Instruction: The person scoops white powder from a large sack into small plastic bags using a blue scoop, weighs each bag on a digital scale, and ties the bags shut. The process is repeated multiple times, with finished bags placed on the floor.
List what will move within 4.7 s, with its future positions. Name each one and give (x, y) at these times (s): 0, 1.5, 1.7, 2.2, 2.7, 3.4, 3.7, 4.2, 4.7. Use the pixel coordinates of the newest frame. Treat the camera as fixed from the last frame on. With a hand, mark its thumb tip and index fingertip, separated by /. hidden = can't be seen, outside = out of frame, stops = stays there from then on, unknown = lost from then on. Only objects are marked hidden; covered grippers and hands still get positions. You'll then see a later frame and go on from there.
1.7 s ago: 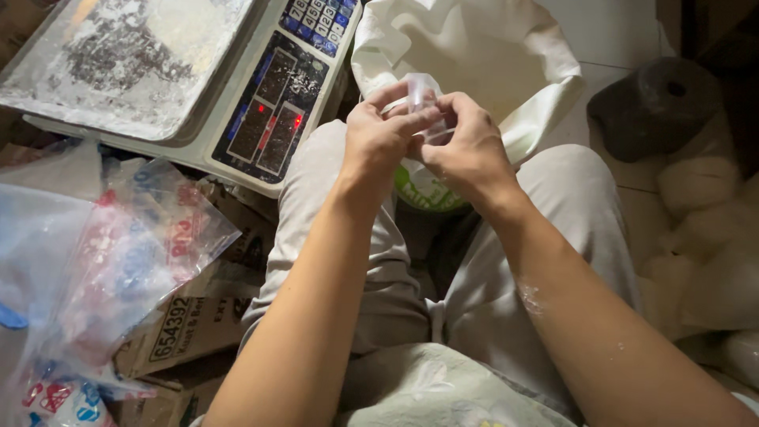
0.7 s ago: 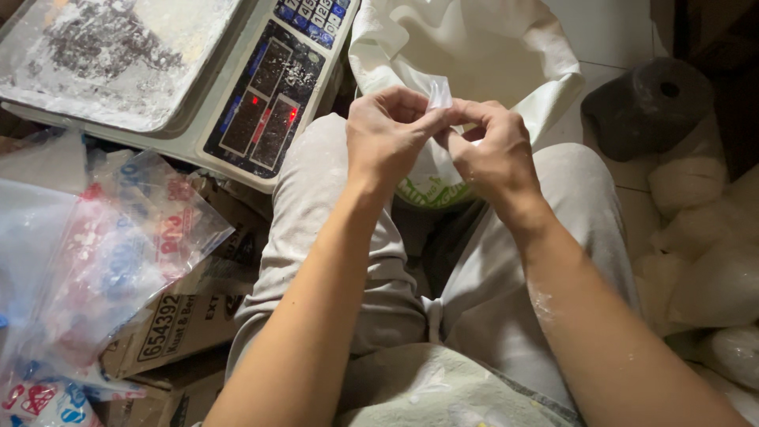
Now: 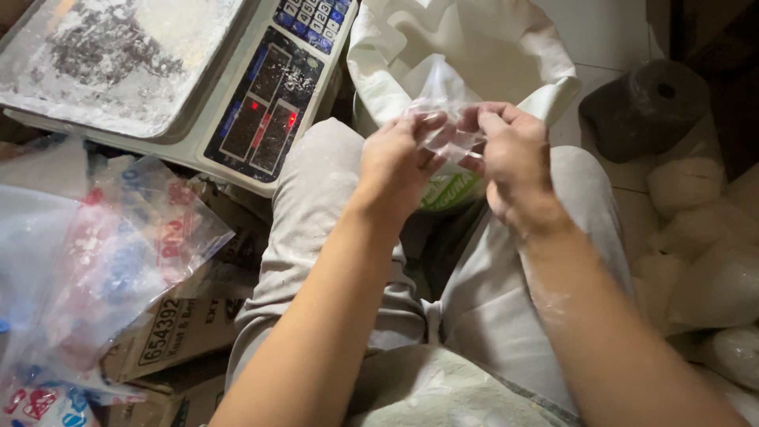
small clear plastic bag: (444, 113) (348, 43) (351, 45) (365, 47) (361, 55) (366, 62) stops
left hand: (411, 114)/(431, 114) (342, 57)/(332, 45) (348, 61)/(337, 48) (360, 65)/(341, 41) (361, 69)/(340, 47) (365, 70)/(348, 49) (365, 71)/(349, 51) (366, 69)/(347, 49) (392, 110)/(354, 50)
right hand: (484, 109)/(468, 111) (458, 113)/(451, 108) (433, 149)/(431, 139) (413, 141)/(415, 124) (440, 143)/(444, 124) (434, 144)/(436, 125) (434, 148)/(435, 128) (430, 164)/(428, 147) (428, 174)/(424, 159)

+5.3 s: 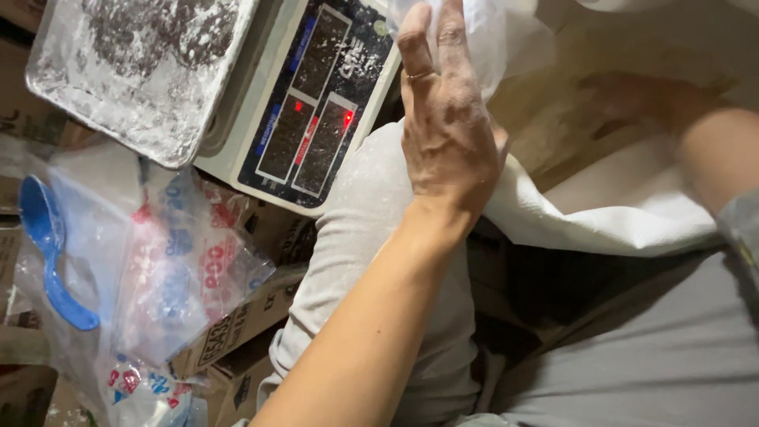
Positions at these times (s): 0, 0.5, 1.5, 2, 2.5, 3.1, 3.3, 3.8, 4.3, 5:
small clear plastic bag: (489, 42) (487, 44) (476, 43) (495, 119) outside (688, 7) (696, 28) (658, 76) (635, 91) (624, 93)
translucent white plastic scoop: hidden hidden (567, 96) (685, 20) outside outside outside outside outside outside
left hand: (465, 106)/outside (463, 98)/outside (455, 44)/outside (423, 59)/outside outside outside (678, 2)/outside (634, 30)/outside outside (593, 31)/outside
right hand: (575, 108)/(571, 95) (568, 138)/(563, 97) (619, 87)/(595, 80) outside/(749, 16) unknown

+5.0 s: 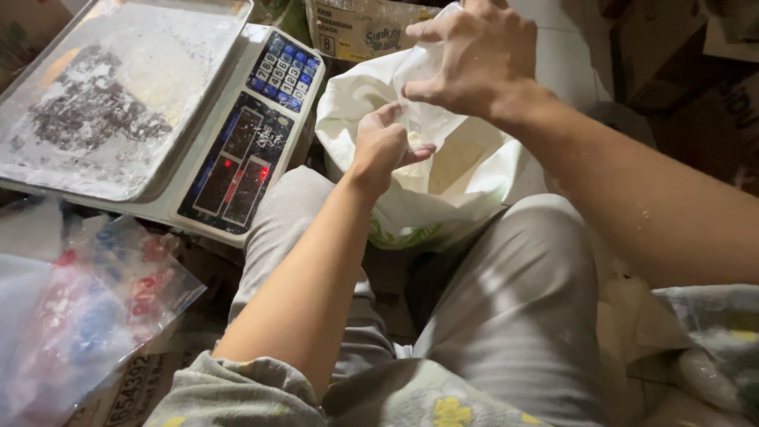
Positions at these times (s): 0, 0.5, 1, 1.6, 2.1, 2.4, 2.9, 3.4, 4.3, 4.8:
small clear plastic bag: (413, 157) (400, 132) (357, 41) outside (107, 69) (83, 74) stops
translucent white plastic scoop: (429, 83) (493, 45) outside (211, 27) (171, 48) (190, 51) (238, 67) (47, 149) outside outside
left hand: (398, 141)/(405, 104) (381, 119)/(384, 71) outside outside outside outside outside/(48, 80) outside outside outside
right hand: (411, 93)/(416, 32) (492, 31)/outside outside (225, 44)/outside (191, 49)/outside (218, 45)/outside (263, 51)/outside (117, 82)/(141, 63) outside outside

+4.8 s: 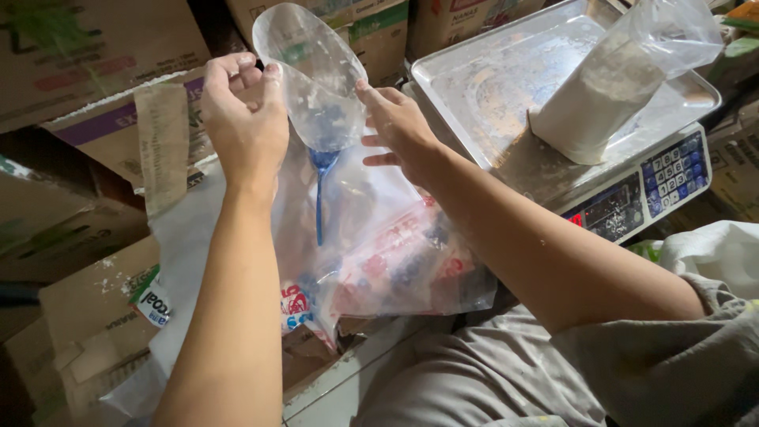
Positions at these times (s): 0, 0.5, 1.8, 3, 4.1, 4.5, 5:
small clear plastic bag: (614, 85) (614, 85) (656, 97) (651, 59) (608, 83) (589, 94) (566, 119)
translucent white plastic scoop: (311, 78) (346, 72) stops
left hand: (273, 72)/(253, 63) (290, 76)/(276, 64) (734, 15)/(656, 39) outside (636, 50)/(619, 51) (626, 38)/(643, 35) (633, 76)/(634, 87)
right hand: (360, 83)/(363, 98) (378, 85)/(398, 70) (721, 71)/(708, 64) outside outside (687, 44)/outside (696, 68)/(688, 11)

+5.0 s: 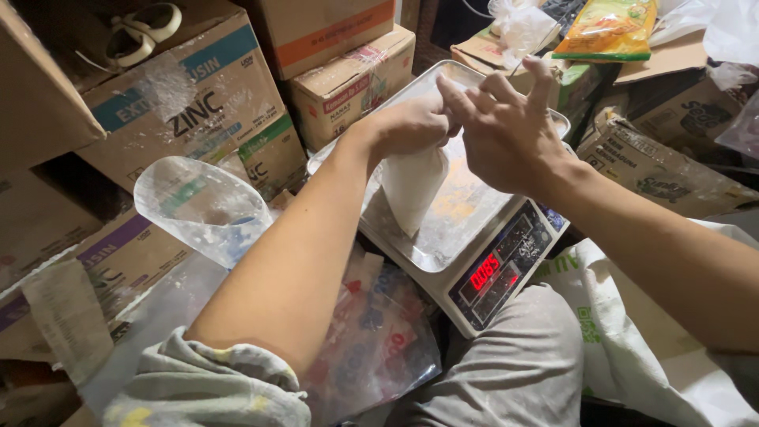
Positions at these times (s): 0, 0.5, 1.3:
small clear plastic bag: (415, 176) (417, 185) (471, 206)
left hand: (446, 130)/(453, 137) (459, 139)/(452, 159) (467, 113)/(468, 117)
right hand: (472, 121)/(444, 88) (462, 152)/(481, 148) (468, 169)/(447, 144)

